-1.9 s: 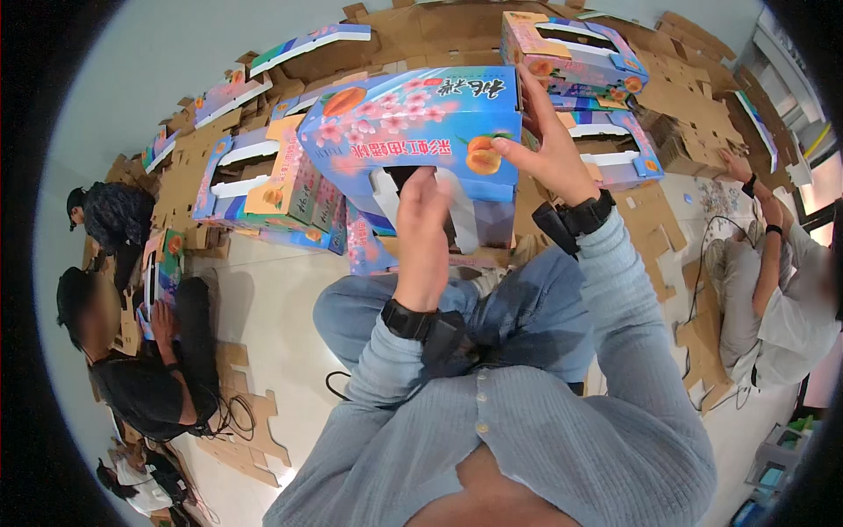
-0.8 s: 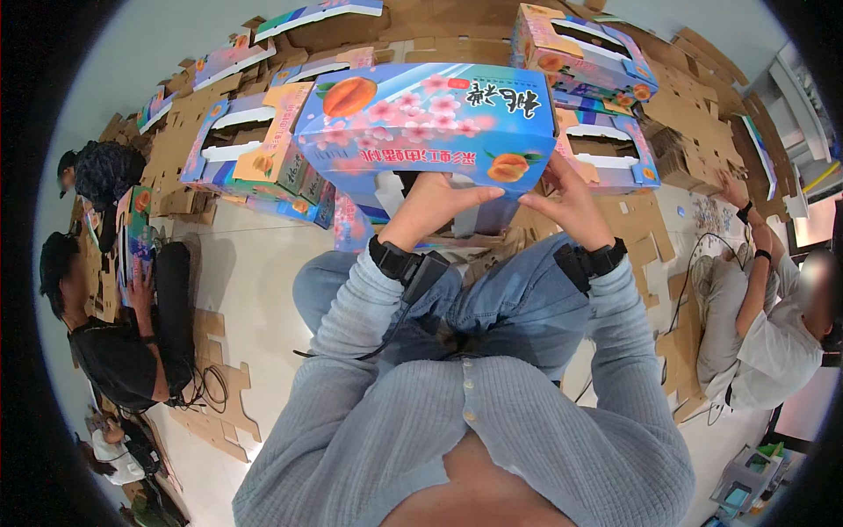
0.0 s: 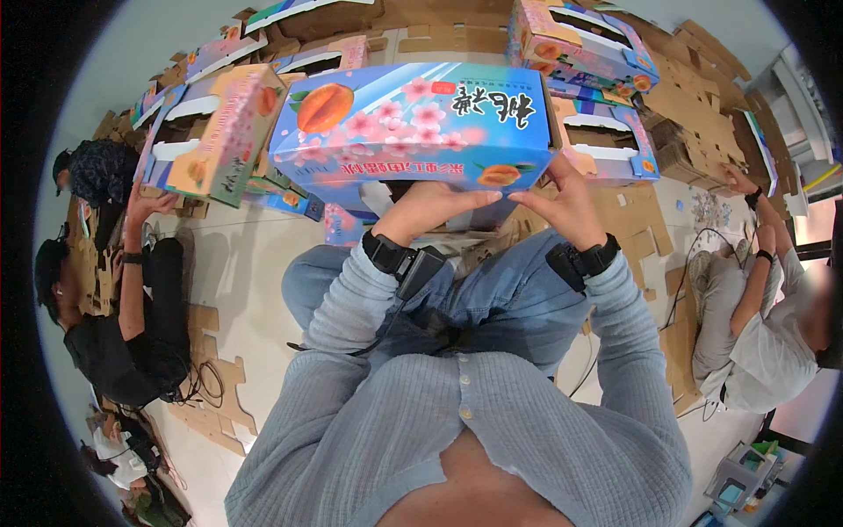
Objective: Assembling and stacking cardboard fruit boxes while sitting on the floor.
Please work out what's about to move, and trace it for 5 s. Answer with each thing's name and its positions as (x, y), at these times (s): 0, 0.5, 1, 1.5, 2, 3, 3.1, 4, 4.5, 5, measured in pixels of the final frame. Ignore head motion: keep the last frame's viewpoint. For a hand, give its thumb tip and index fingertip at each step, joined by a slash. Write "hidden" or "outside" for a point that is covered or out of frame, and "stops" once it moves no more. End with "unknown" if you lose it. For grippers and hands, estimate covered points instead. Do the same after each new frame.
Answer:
colorful peach-print cardboard box: (415, 138) (412, 141) (413, 154) (415, 145) (416, 138) (399, 190) (401, 192) (404, 194) (398, 195) (405, 182)
left hand: (492, 200)/(495, 180) (474, 208)/(465, 184) (315, 210)/(275, 172) (342, 188)/(295, 145) (463, 205)/(449, 178) (434, 192)/(452, 185) (438, 191)/(443, 191) (450, 217)/(443, 217) (445, 220)/(444, 215) (438, 198)/(449, 191)
right hand: (511, 199)/(523, 154) (512, 203)/(527, 156) (514, 191)/(532, 170) (519, 162)/(532, 134) (518, 162)/(528, 120) (493, 222)/(486, 189) (489, 232)/(480, 198) (467, 244)/(487, 171) (459, 224)/(475, 154) (487, 195)/(497, 149)

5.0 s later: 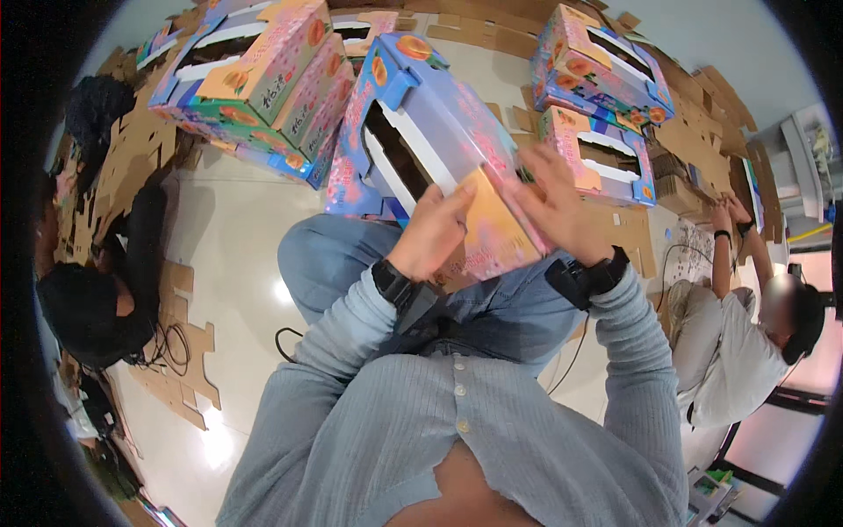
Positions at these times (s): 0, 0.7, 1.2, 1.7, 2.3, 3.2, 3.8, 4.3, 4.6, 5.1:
colorful peach-print cardboard box: (437, 161) (511, 158) (490, 126) (485, 123) (514, 152) (511, 150) (518, 157) (513, 136) (495, 131) (487, 119)
left hand: (470, 182)/(478, 178) (495, 158)/(522, 156) (483, 209)/(418, 54) (423, 185)/(327, 46) (355, 90)/(396, 46) (341, 48)/(395, 38) (376, 99)/(398, 61) (346, 73)/(380, 42) (394, 142)/(346, 91) (417, 158)/(393, 97)
right hand: (517, 189)/(532, 147) (557, 184)/(632, 125) (537, 194)/(573, 40) (649, 137)/(625, 108) (660, 170)/(632, 119) (674, 145)/(614, 102) (683, 158)/(620, 107) (687, 130)/(627, 95) (671, 137)/(626, 88) (558, 164)/(563, 132)

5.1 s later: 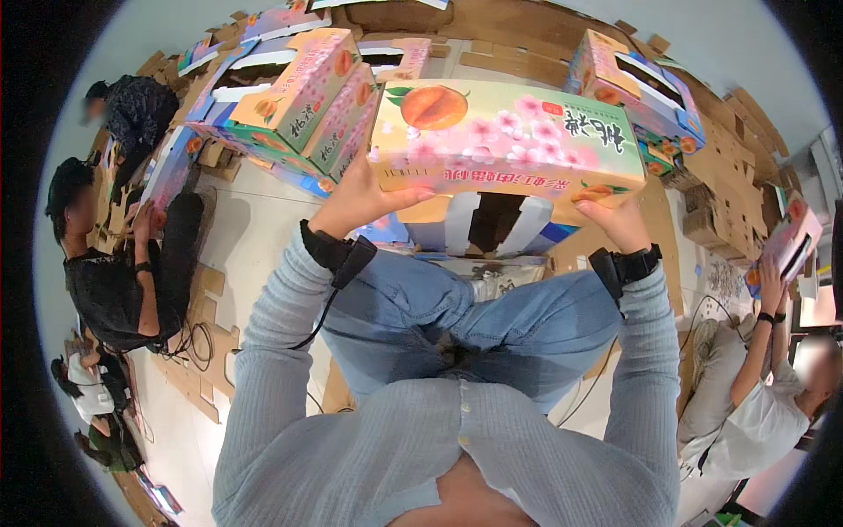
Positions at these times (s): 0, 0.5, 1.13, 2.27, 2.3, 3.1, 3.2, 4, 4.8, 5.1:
colorful peach-print cardboard box: (501, 158) (503, 175) (499, 170) (456, 166) (457, 165) (489, 197) (477, 204) (472, 194) (545, 160) (528, 172)
left hand: (428, 197)/(409, 135) (418, 228)/(423, 170) (428, 218)/(425, 171) (327, 163)/(349, 139) (327, 164)/(350, 139) (451, 230)/(440, 149) (463, 227)/(470, 152) (469, 220)/(476, 153) (449, 212)/(436, 125) (438, 230)/(428, 117)
right hand: (572, 204)/(580, 170) (573, 230)/(576, 188) (569, 214)/(580, 170) (560, 255)/(572, 203) (559, 255)/(571, 204) (549, 235)/(566, 170) (538, 238)/(549, 172) (529, 225)/(538, 171) (612, 246)/(657, 153) (596, 243)/(631, 149)

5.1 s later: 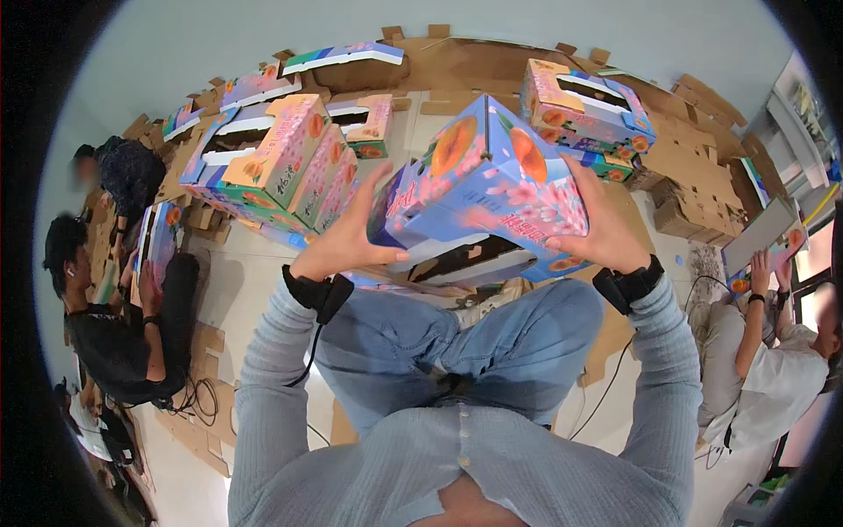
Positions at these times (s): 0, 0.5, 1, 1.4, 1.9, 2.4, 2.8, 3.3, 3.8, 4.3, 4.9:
colorful peach-print cardboard box: (477, 195) (478, 192) (460, 172) (451, 181) (461, 180) (480, 184) (485, 196) (459, 202) (606, 207) (597, 207) (589, 209)
left hand: (409, 257)/(389, 164) (450, 222)/(421, 126) (395, 179)/(363, 115) (355, 163)/(352, 130) (368, 160)/(369, 131) (427, 223)/(384, 153) (424, 211)/(373, 145) (391, 233)/(351, 159) (365, 227)/(373, 219) (380, 261)/(385, 254) (276, 209)/(260, 159)
right hand: (550, 244)/(565, 156) (535, 234)/(546, 152) (549, 221)/(593, 156) (522, 254)/(539, 188) (527, 244)/(550, 189) (553, 209)/(555, 187) (590, 189)/(599, 156) (526, 261)/(555, 182) (660, 244)/(656, 235) (642, 241)/(628, 241) (615, 262)/(624, 245)

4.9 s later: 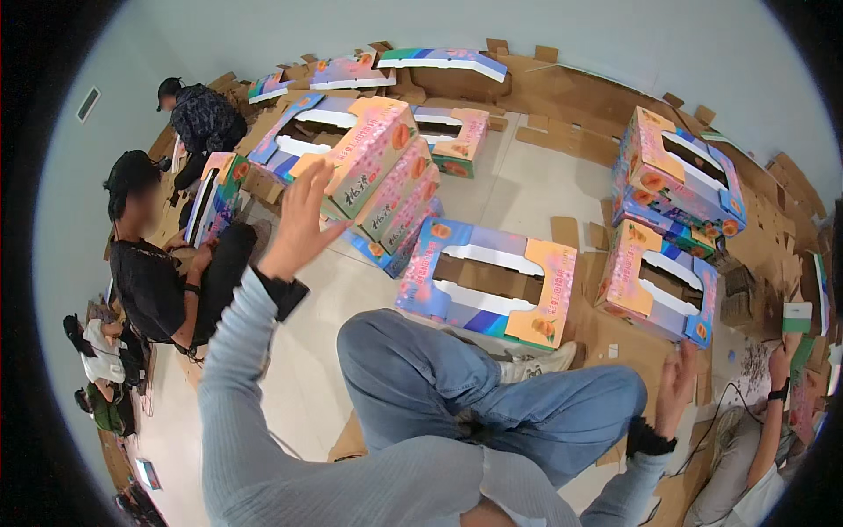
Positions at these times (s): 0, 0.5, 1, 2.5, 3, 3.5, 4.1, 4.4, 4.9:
colorful peach-print cardboard box: (332, 145) (336, 145) (431, 207) (509, 274) (505, 273) (517, 273) (508, 271) stops
left hand: (341, 222)/(331, 167) (313, 202)/(332, 142) (469, 285)/(489, 221) (546, 339)/(549, 304) (547, 266)/(556, 226) (541, 316)/(546, 263) (530, 340)/(539, 285) (532, 343)/(534, 299) (535, 341)/(537, 285)
right hand: (672, 361)/(686, 343) (610, 381)/(627, 365) (624, 316)/(635, 283) (593, 265)/(607, 248) (567, 288)/(597, 252) (575, 292)/(589, 255) (544, 339)/(544, 293) (546, 337)/(548, 293) (550, 334)/(550, 286)

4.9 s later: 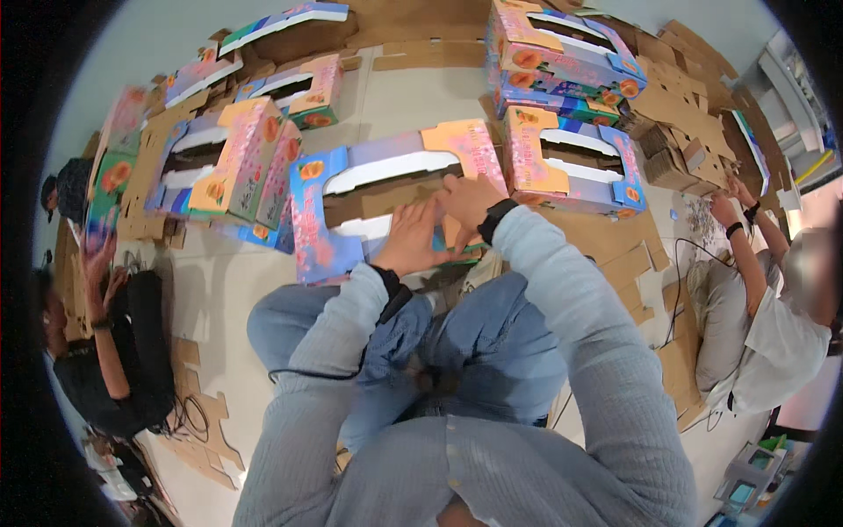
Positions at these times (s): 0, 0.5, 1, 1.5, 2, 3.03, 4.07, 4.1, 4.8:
colorful peach-print cardboard box: (395, 200) (396, 200) (404, 198) (401, 195) (398, 145) (372, 175) (412, 190) stops
left hand: (453, 258)/(432, 199) (459, 239)/(436, 195) (409, 253)/(392, 191) (373, 267)/(370, 217) (421, 216)/(384, 179) (443, 210)/(453, 189) (373, 206)/(345, 183) (364, 203)/(335, 186) (381, 215)/(364, 187)
right hand: (467, 245)/(447, 196) (476, 242)/(469, 209) (456, 234)/(447, 198) (470, 239)/(453, 186) (456, 226)/(473, 188) (469, 234)/(470, 184) (490, 178)/(487, 181) (495, 166)/(490, 169) (479, 194)/(481, 193)

